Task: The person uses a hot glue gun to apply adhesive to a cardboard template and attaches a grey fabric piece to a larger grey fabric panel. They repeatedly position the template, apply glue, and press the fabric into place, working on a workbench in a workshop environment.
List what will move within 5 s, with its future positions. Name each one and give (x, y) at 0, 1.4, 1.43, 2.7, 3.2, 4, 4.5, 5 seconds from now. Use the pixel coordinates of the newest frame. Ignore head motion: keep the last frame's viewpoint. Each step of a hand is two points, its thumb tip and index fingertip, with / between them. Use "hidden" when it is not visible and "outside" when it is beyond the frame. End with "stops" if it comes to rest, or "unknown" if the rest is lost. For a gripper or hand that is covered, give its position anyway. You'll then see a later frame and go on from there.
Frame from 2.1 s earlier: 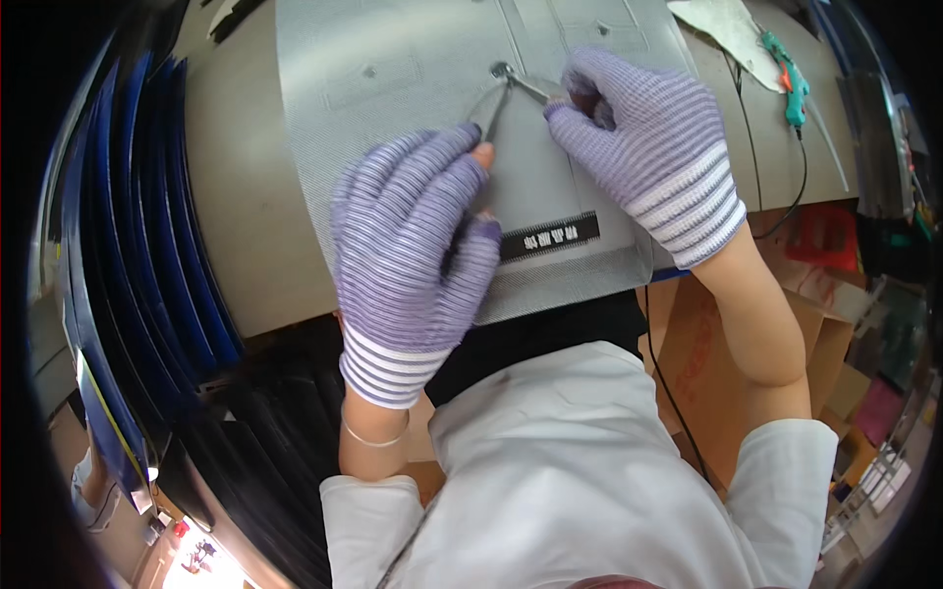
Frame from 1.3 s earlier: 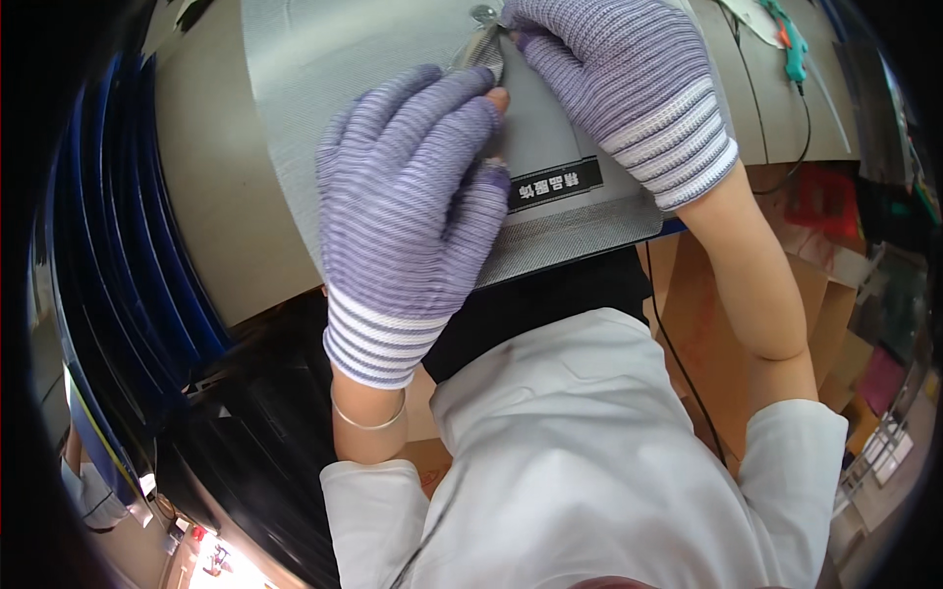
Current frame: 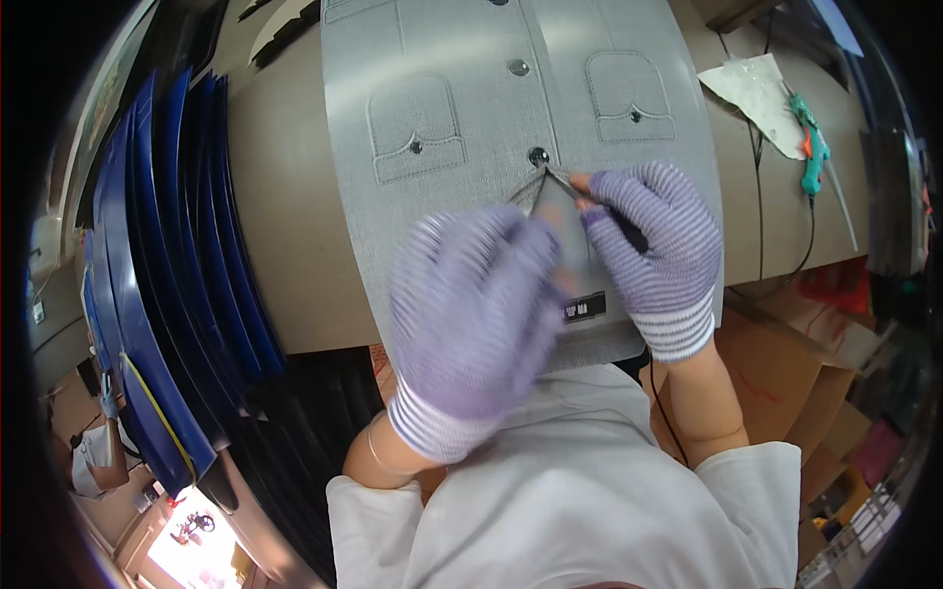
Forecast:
grey shirt-print panel with collar: (516, 110) (520, 119) (519, 114) (565, 101) (129, 349) (119, 276) stops
grey collar strip with cardboard backing: (256, 6) (256, 6) (256, 6) (256, 6) (256, 6) (256, 6) (256, 6) outside
left hand: (539, 284)/(542, 225) (531, 233)/(538, 192) (524, 234)/(531, 198) (384, 81)/(389, 106) (93, 279)/(128, 209) (201, 488)/(191, 465) (133, 435)/(144, 426) (326, 388)/(306, 369)
right hand: (589, 212)/(590, 188) (579, 209)/(574, 174) (594, 202)/(589, 165) (743, 187)/(747, 170) (745, 174)/(730, 153) (264, 315)/(257, 290) (226, 366)/(219, 346) outside

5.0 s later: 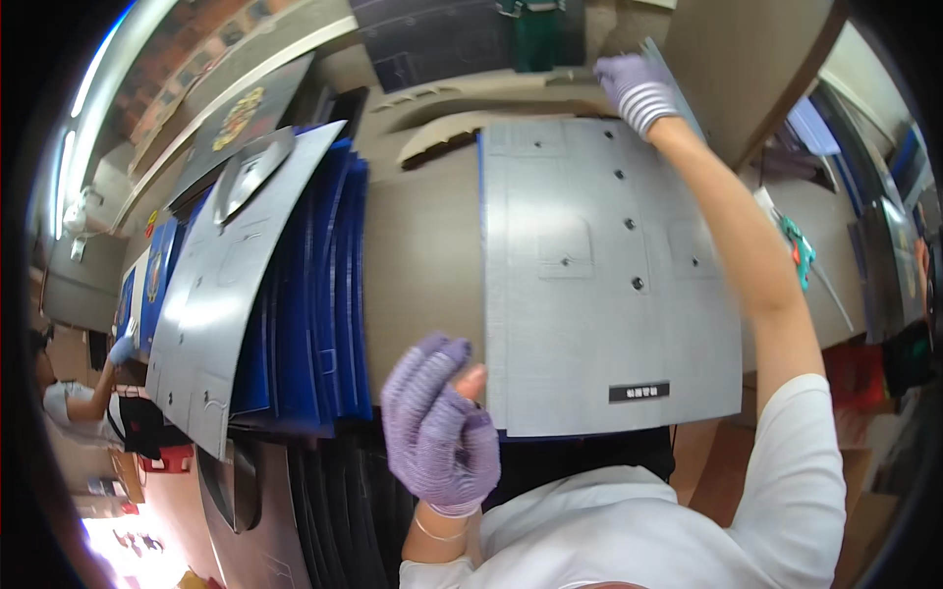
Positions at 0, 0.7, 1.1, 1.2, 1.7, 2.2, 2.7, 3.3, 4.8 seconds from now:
grey collar strip with cardboard backing: (508, 82) (655, 244) (686, 306) (673, 313) (640, 321) (631, 322) (639, 319) (647, 312) (659, 309)
teal hot glue gun: (799, 247) (788, 241) (844, 249) (855, 268) (795, 285) (671, 357) (672, 366) (698, 362) (703, 365)
left hand: (464, 397)/(477, 364) (494, 326)/(499, 293) (553, 347)/(556, 340) (558, 342)/(562, 330) (558, 341)/(562, 321) (563, 343)/(563, 322) (558, 340)/(559, 322) (553, 344)/(555, 326) (553, 347)/(555, 327)
right hand: (605, 75)/(607, 77) (786, 250)/(795, 264) (836, 272)/(820, 235) (842, 293)/(825, 254) (771, 328)/(765, 295) (648, 389)/(676, 358) (645, 389)/(681, 375) (669, 376)/(701, 374) (672, 380)/(702, 368)

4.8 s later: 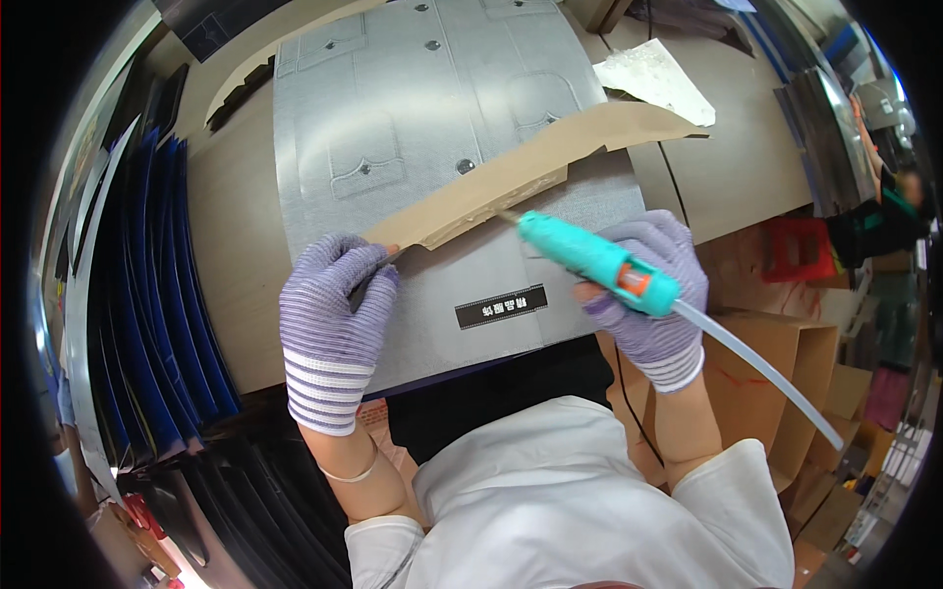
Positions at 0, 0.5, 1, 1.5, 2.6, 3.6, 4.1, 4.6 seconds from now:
grey collar strip with cardboard backing: (486, 191) (487, 190) (508, 216) (503, 248) (509, 350) (507, 350) (506, 349) (497, 353)
teal hot glue gun: (597, 262) (660, 228) (723, 101) stops
left hand: (388, 274)/(384, 249) (383, 275)/(380, 252) (356, 317)/(362, 286) (390, 291)/(372, 238) (439, 382)/(441, 370) (436, 375)/(441, 369) (445, 388)/(447, 351) (448, 391)/(445, 356)
right hand: (556, 288)/(600, 265) (617, 247)/(656, 246) (694, 94)/(709, 97) (687, 227)/(688, 191) (593, 330)/(586, 317) (588, 346)/(569, 322) (495, 373)/(467, 362) (578, 347)/(549, 346)

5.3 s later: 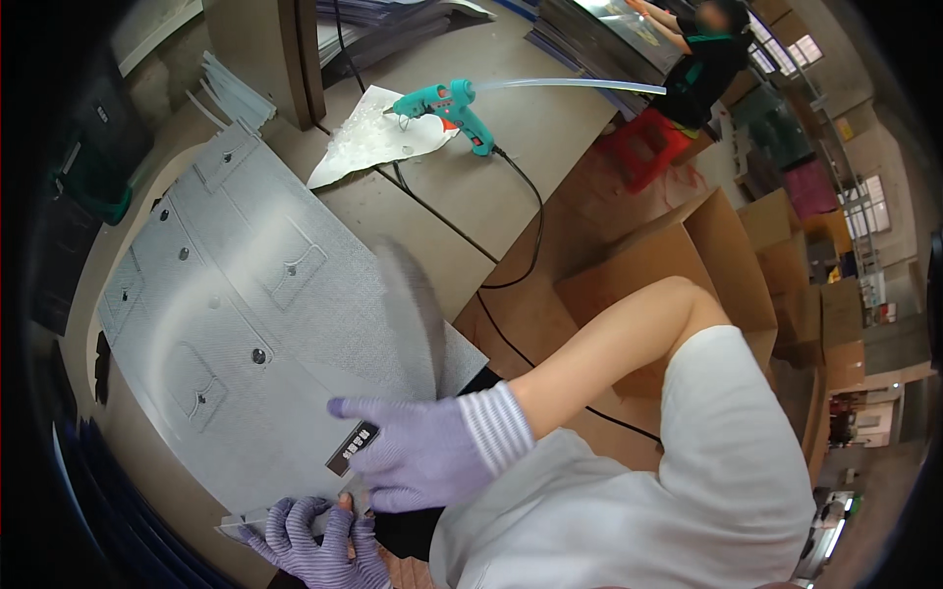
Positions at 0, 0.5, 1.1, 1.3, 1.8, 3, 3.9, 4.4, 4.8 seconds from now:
grey collar strip with cardboard backing: (401, 449) (385, 465) (378, 450) (371, 458) (368, 463) (389, 443) (370, 483) (342, 509) (343, 511)
teal hot glue gun: (446, 106) (446, 106) (446, 106) (446, 106) (446, 106) (446, 106) (366, 169) (380, 402) (389, 420)
left hand: (362, 507)/(341, 512) (370, 519)/(347, 511) (292, 535)/(285, 504) (273, 505)/(276, 482) (285, 458)/(227, 438) (271, 365)/(261, 360) (254, 485)/(215, 470) stops
right hand: (391, 500)/(384, 487) (428, 441)/(426, 434) (447, 350)/(432, 357) (393, 335)/(362, 348) (365, 360)/(315, 324) (285, 345)/(317, 328) (383, 184)/(374, 165) (388, 461)/(353, 411) (379, 456)/(355, 413)

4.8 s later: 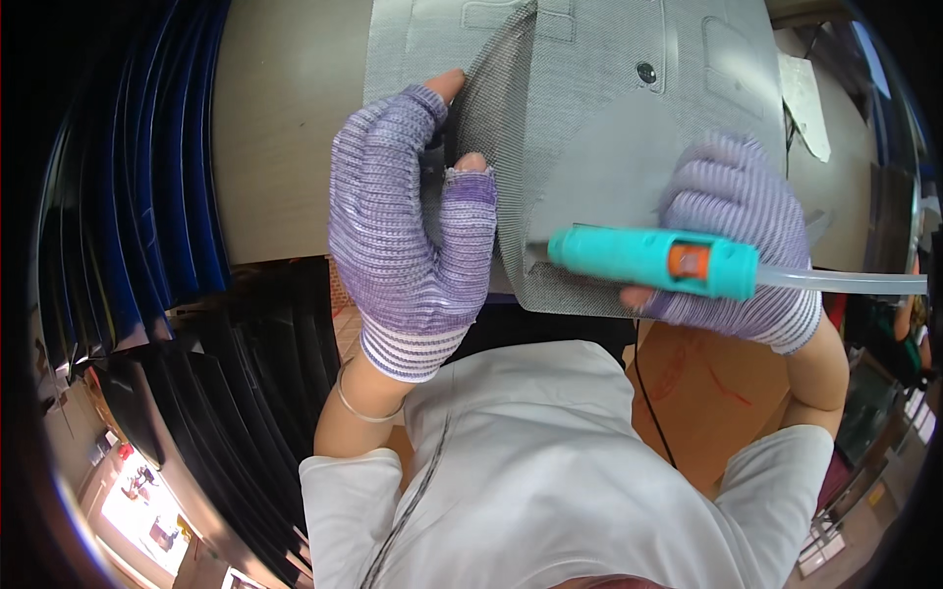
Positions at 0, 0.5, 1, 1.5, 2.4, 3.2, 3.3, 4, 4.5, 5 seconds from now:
grey collar strip with cardboard backing: (586, 299) (593, 293) (616, 292) (620, 294) (624, 297) (621, 293) stops
teal hot glue gun: (656, 261) (656, 269) (687, 209) (712, 181) (688, 198) (717, 168) (725, 160) (747, 154) (730, 143) (741, 141)
left hand: (479, 154)/(452, 84) (483, 157)/(462, 85) (483, 165)/(470, 80) (484, 173)/(472, 88) (500, 183)/(510, 102) (519, 199)/(545, 118) (520, 201)/(548, 116) (539, 189)/(566, 128) (545, 186)/(575, 129) (544, 185)/(577, 130)
right hand: (632, 280)/(673, 229) (635, 286)/(660, 232) (647, 244)/(693, 215) (672, 203)/(697, 185) (660, 216)/(704, 192) (678, 191)/(726, 184) (690, 181)/(733, 178) (724, 172)/(756, 167) (715, 169)/(739, 147) (724, 165)/(745, 143)

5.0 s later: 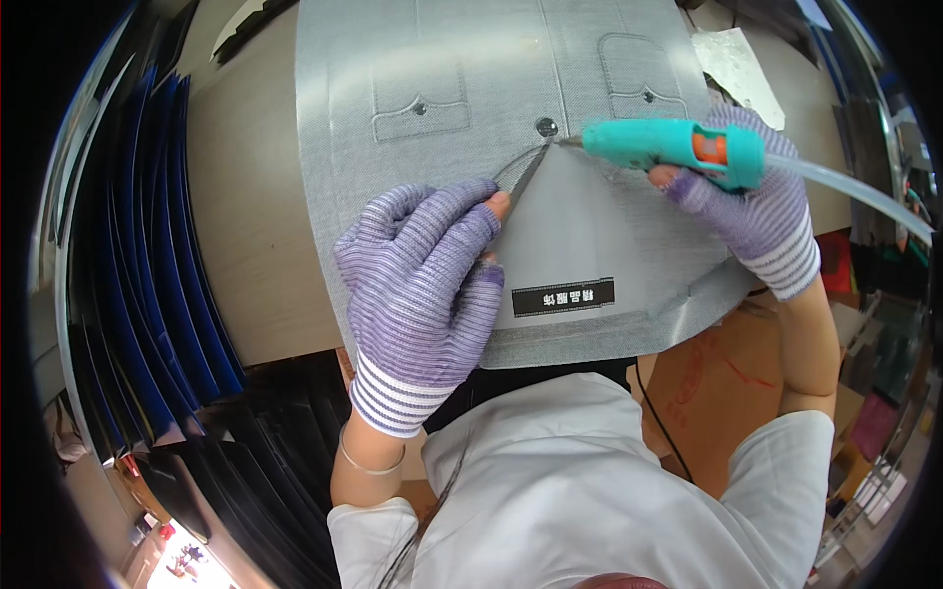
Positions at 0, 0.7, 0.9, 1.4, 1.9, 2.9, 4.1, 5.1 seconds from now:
teal hot glue gun: (675, 149) (704, 190) (679, 166) (727, 231) (737, 271) (732, 262) (797, 126) (797, 126)
right hand: (651, 188)/(673, 154) (681, 222)/(710, 198) (658, 205)/(693, 174) (697, 264)/(733, 225) (706, 303)/(738, 273) (724, 302)/(729, 257) (713, 318)/(709, 287) (638, 252)/(622, 192)

